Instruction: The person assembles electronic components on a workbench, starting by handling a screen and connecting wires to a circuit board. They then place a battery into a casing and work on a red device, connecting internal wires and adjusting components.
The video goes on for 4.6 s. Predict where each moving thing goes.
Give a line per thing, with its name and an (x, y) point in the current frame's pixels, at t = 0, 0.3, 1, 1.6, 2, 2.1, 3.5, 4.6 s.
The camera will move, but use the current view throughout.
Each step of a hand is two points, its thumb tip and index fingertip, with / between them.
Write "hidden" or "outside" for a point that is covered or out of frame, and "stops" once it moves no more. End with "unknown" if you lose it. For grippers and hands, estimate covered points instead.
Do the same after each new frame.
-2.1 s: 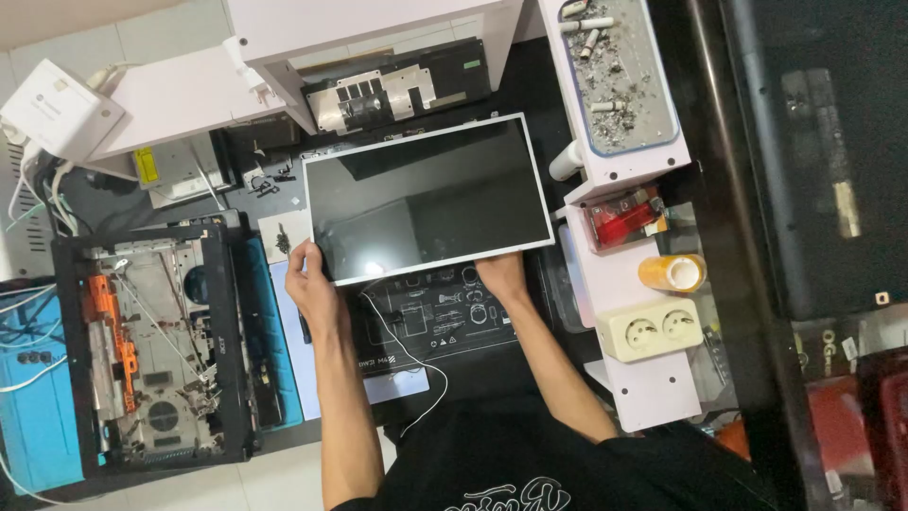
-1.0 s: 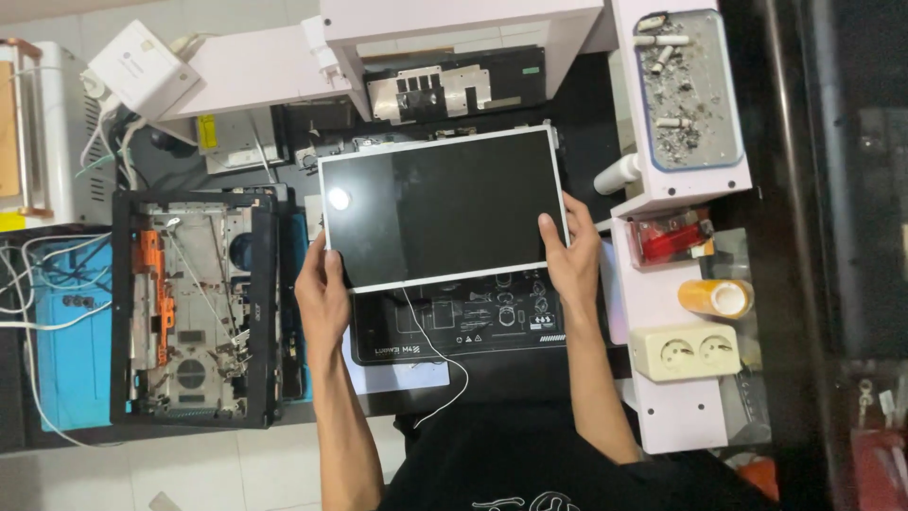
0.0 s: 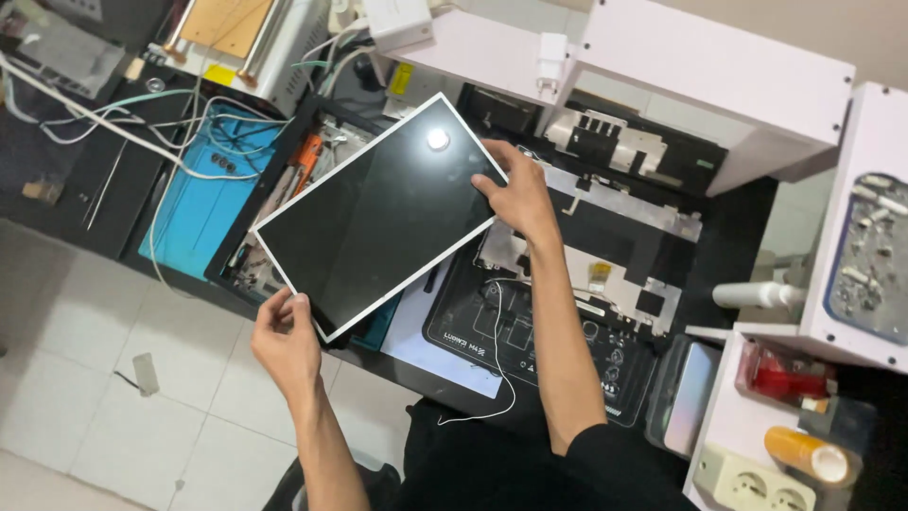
white-framed LCD screen panel: (383, 217) (338, 217) (315, 231) (314, 226) (314, 220) stops
left hand: (300, 297)/(290, 290) (282, 317)/(272, 308) (275, 327)/(260, 319) (282, 321)/(270, 317) (275, 318)/(262, 316) (273, 312)/(293, 326) (523, 276)/(518, 260) (507, 295)/(511, 284)
right hand: (473, 180)/(481, 143) (407, 157)/(404, 120) (367, 155)/(361, 130) (365, 152)/(356, 121) (381, 143)/(378, 112) (421, 137)/(420, 126) (585, 278)/(588, 279) (569, 284)/(578, 274)

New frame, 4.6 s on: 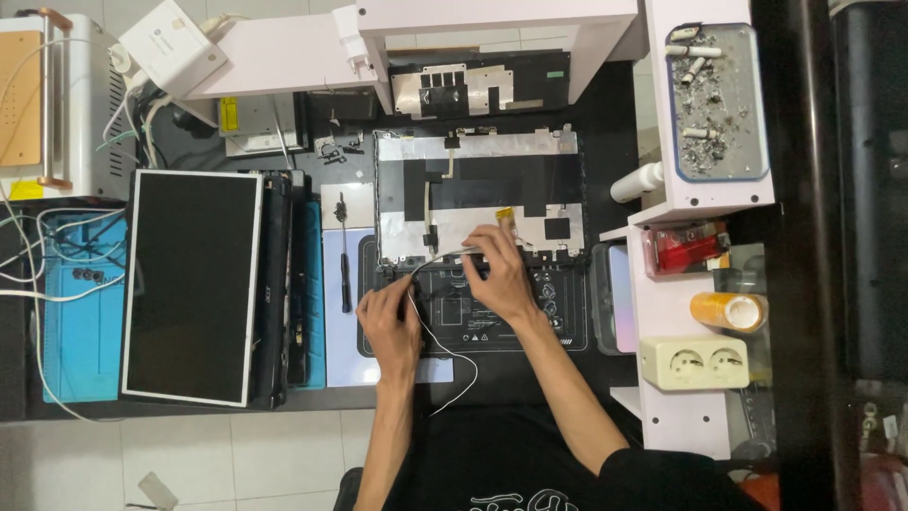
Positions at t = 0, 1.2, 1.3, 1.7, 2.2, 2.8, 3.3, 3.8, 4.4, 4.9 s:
left hand: (409, 291)/(409, 278) (391, 278)/(387, 277) (391, 278)/(386, 278) (390, 278)/(387, 277) (388, 278)/(382, 274) (387, 278)/(378, 275) stops
right hand: (464, 256)/(467, 245) (401, 265)/(408, 261) (399, 262)/(406, 259) (396, 256)/(404, 255) (398, 268)/(400, 265) (387, 268)/(392, 262) (388, 260)/(393, 260) (378, 257)/(385, 259) (380, 273)/(386, 272) (379, 267)/(381, 263)

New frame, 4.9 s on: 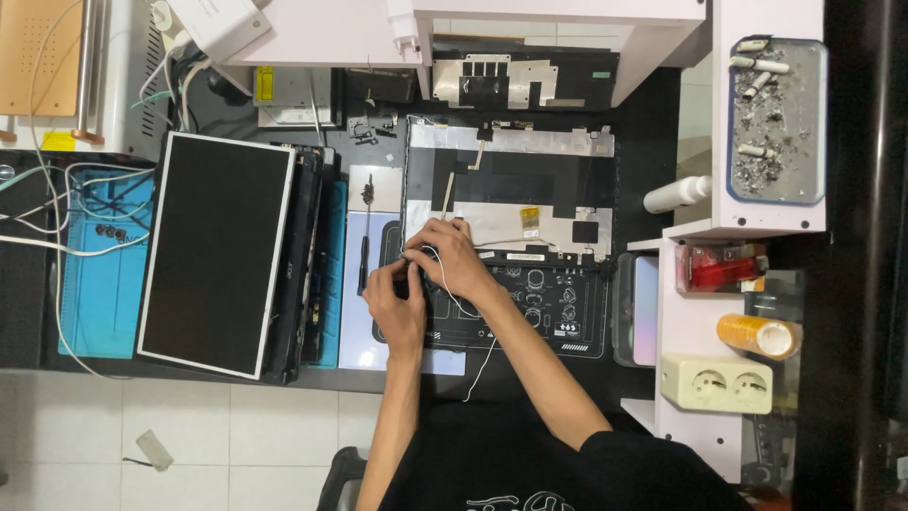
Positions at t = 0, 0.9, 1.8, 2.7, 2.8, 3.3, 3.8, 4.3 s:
left hand: (414, 266)/(404, 263) (414, 266)/(405, 265) (410, 225)/(407, 227) (412, 200)/(407, 204) (413, 194)/(408, 198) (418, 180)/(414, 184) (413, 163)/(408, 165) (413, 141)/(409, 145)
right hand: (410, 255)/(412, 251) (408, 237)/(413, 236) (430, 238)/(430, 232) (431, 222)/(427, 185) stops

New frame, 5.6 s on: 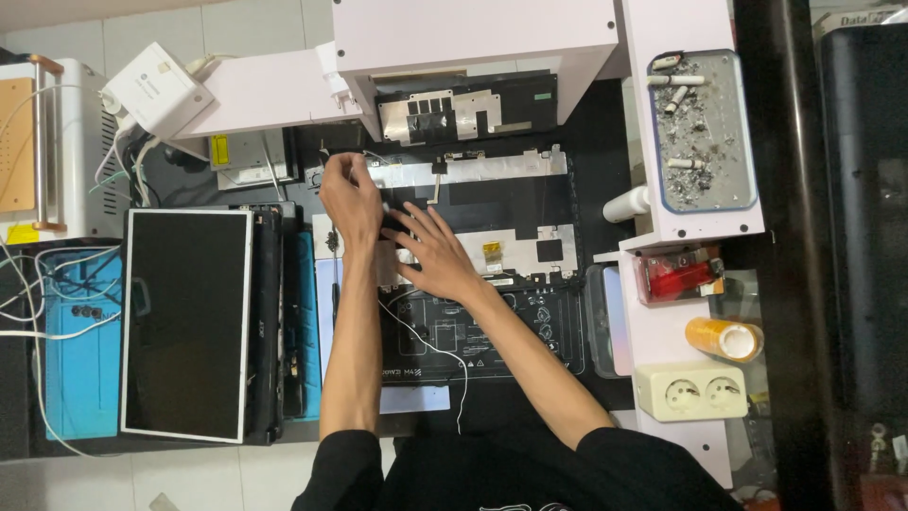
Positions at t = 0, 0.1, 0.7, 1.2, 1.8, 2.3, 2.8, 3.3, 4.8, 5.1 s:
thin white antenna wire: (426, 343) (421, 340) (433, 354) (386, 338) (486, 217) (470, 199) stops
left hand: (357, 157)/(357, 161) (346, 152)/(349, 158) (397, 211)/(398, 218) (367, 271)/(368, 268) (433, 206)/(434, 207) (445, 214)/(448, 212) (499, 294)/(491, 303) (561, 300)/(558, 292) (572, 295)/(577, 293) (573, 283)/(574, 283)
right hand: (395, 268)/(386, 234) (395, 268)/(387, 233) (404, 274)/(389, 237) (390, 271)/(382, 233) (394, 268)/(393, 230) (425, 296)/(417, 286) (559, 310)/(552, 303) (574, 298)/(584, 288) (577, 300)/(582, 299) (576, 298)/(583, 299)

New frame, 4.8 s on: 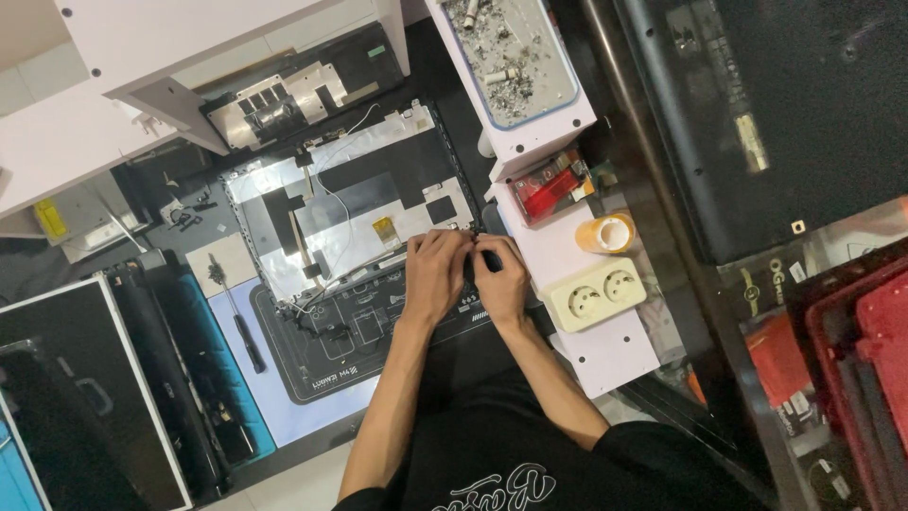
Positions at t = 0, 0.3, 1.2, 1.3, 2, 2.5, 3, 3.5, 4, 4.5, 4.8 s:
thin black antenna wire: hidden hidden hidden hidden (463, 228) (453, 222) (450, 216) (469, 209) (408, 193) (445, 198) (388, 156)
left hand: (465, 246)/(469, 242) (460, 234)/(463, 234) (460, 229)/(464, 233) (459, 229)/(464, 233) (452, 222)/(455, 232) (430, 226)/(440, 232) (429, 226)/(442, 225) (449, 218)/(460, 224) (346, 194)/(362, 197) (420, 194)/(431, 201) (337, 166)/(355, 167)

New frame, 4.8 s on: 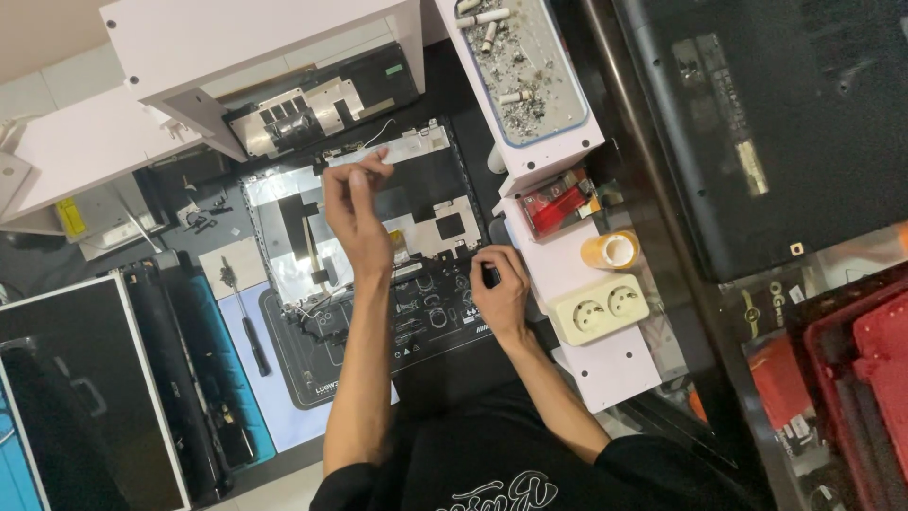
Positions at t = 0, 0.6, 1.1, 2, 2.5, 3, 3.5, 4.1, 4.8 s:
foil-lined laptop lid cover: (365, 213) (365, 213) (365, 213) (365, 213) (365, 213) (365, 213) (365, 213) (365, 228) (329, 251)
thin white antenna wire: (372, 139) (372, 139) (372, 139) (372, 139) (372, 139) (372, 139) (372, 139) (372, 139) (297, 241)
thin black antenna wire: (403, 165) (350, 176) (347, 178) (311, 232) (351, 260) (351, 260) (351, 260) (351, 260) (321, 290)
left hand: (354, 172)/(370, 173) (279, 191)/(298, 197) (312, 173)/(306, 173) (293, 234)/(279, 238) (314, 236)/(306, 226) (329, 252)/(332, 247) (288, 272)/(262, 253) (270, 271)/(250, 263) (213, 312)/(200, 291)
right hand: (478, 262)/(479, 258) (476, 265)/(476, 260) (476, 267)/(476, 262) (467, 266)/(467, 261) (442, 266)/(441, 253) (427, 268)/(418, 260) (449, 243)/(456, 209) (448, 241)/(461, 201) (437, 237)/(454, 195)

